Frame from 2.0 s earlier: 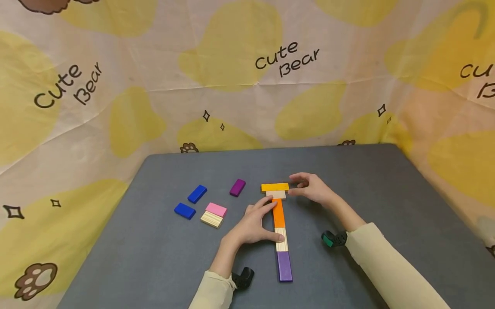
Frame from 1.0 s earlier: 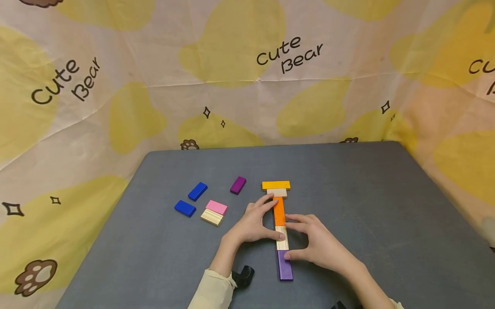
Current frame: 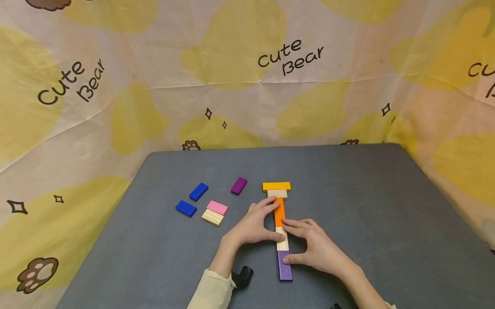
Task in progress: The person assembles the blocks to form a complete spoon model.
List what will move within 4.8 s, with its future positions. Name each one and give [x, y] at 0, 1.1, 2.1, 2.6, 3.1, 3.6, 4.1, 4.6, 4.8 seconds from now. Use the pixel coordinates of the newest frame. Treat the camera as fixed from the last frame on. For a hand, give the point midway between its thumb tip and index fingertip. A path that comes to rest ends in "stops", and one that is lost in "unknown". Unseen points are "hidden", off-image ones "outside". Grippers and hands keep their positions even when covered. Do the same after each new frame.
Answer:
short natural wood block: [213, 218] [213, 218] [214, 221] [214, 222] [216, 223] [226, 228] stops
left hand: [278, 220] [205, 218] [204, 223] [205, 223] [208, 225] [220, 231] [226, 230] [227, 235] [226, 235]

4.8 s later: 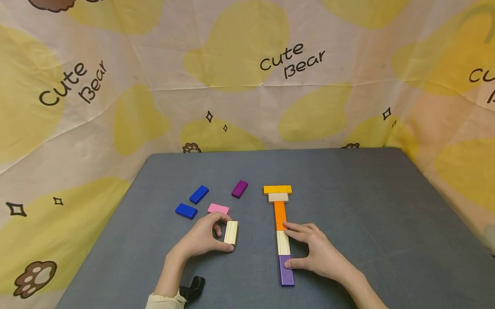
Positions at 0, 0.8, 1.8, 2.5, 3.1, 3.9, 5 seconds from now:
short natural wood block: [231, 233] [257, 184] [290, 171] stops
left hand: [228, 237] [256, 188] [287, 172] [285, 173] [285, 172] [286, 171] [245, 181]

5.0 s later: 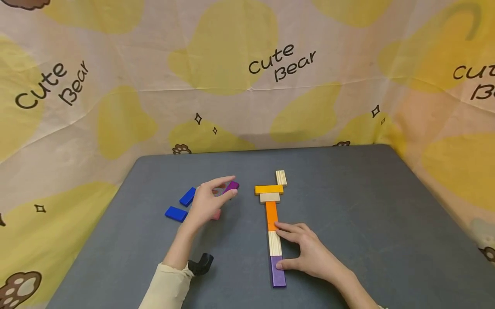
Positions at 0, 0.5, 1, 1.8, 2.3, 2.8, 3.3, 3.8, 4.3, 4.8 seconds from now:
pink block: [217, 215] [217, 215] [217, 215] [209, 211] [210, 210] [210, 211] [210, 210] [210, 210] [214, 207] [233, 181]
left hand: [232, 185] [203, 203] [198, 207] [206, 208] [209, 208] [207, 210] [207, 210] [207, 209] [211, 207] [230, 182]

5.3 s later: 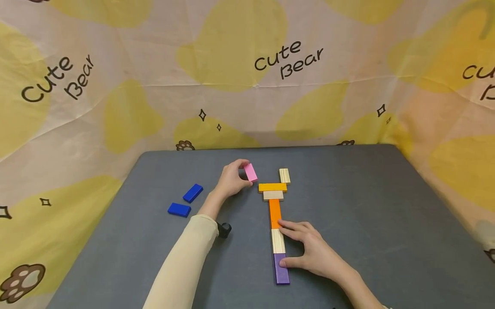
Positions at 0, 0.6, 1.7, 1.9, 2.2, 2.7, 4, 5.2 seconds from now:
left hand: [247, 173] [247, 175] [252, 175] [252, 175] [253, 175] [247, 176] [226, 187] [227, 191]

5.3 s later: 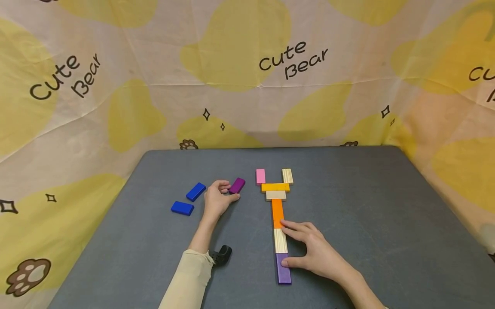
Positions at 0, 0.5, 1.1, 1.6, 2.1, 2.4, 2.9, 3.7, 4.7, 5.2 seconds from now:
dark purple block: [237, 185] [237, 186] [237, 185] [237, 186] [237, 186] [239, 181] [260, 172] [270, 177] [275, 179] [275, 179]
left hand: [230, 190] [229, 189] [229, 190] [228, 189] [228, 187] [232, 182] [251, 172] [263, 174] stops

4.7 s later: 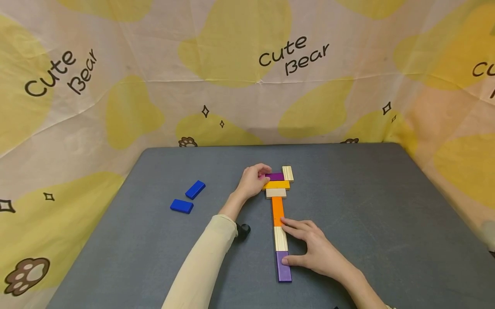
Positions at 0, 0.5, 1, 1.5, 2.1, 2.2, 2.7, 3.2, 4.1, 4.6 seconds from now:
left hand: [266, 174] [265, 173] [242, 178] [189, 192] [165, 199] [167, 200] [172, 204] [175, 207] stops

